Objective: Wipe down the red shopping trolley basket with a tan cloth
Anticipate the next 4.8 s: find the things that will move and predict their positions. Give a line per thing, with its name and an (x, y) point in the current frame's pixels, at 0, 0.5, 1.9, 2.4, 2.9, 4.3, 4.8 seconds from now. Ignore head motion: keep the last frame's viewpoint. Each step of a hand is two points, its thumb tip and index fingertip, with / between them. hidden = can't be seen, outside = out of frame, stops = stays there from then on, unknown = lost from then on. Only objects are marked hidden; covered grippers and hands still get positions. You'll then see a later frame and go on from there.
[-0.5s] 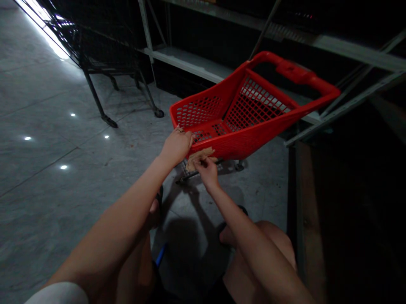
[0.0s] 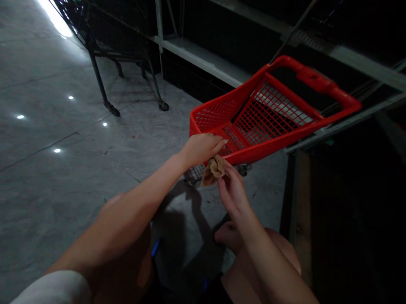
red shopping trolley: (251, 122) (245, 123) (252, 133) (254, 132) hidden (246, 128) (232, 128)
tan cloth: (214, 170) (223, 161) hidden (225, 177) (222, 167) (227, 133) (236, 167)
left hand: (225, 142)/(217, 146) (209, 160)/(216, 144) unknown
right hand: (220, 164)/(218, 160) (237, 157)/(228, 151) (224, 161)/(226, 162) (229, 156)/(229, 162) unknown

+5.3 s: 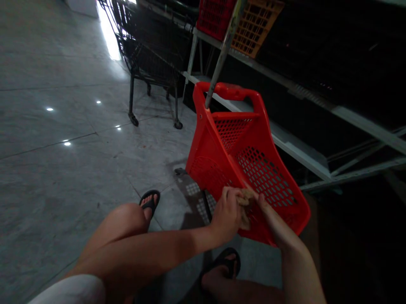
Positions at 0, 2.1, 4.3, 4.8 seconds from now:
red shopping trolley: (238, 160) (239, 152) hidden (249, 163)
tan cloth: (245, 205) (224, 175) (208, 176) (210, 178)
left hand: (237, 200)/(241, 195) (224, 184)/(226, 181) (212, 172)/(212, 172) (213, 176)/(215, 179)
right hand: (258, 193)/(239, 186) (242, 164)/(226, 165) unknown

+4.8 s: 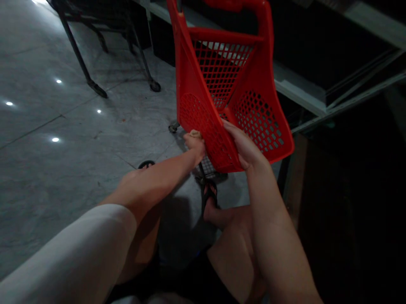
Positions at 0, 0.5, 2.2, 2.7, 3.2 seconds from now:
red shopping trolley: (227, 101) (234, 97) (242, 84) (234, 83) (232, 82)
tan cloth: (195, 135) (199, 130) (240, 150) (258, 140) (229, 153)
left hand: (197, 132)/(199, 135) (206, 134)/(205, 132) (233, 131)/(221, 138) (227, 134)/(213, 140) (231, 135)/(217, 141)
right hand: (220, 123)/(214, 115) (231, 115)/(215, 118) (245, 148)/(249, 150) (246, 143)/(255, 137) (237, 144)/(241, 144)

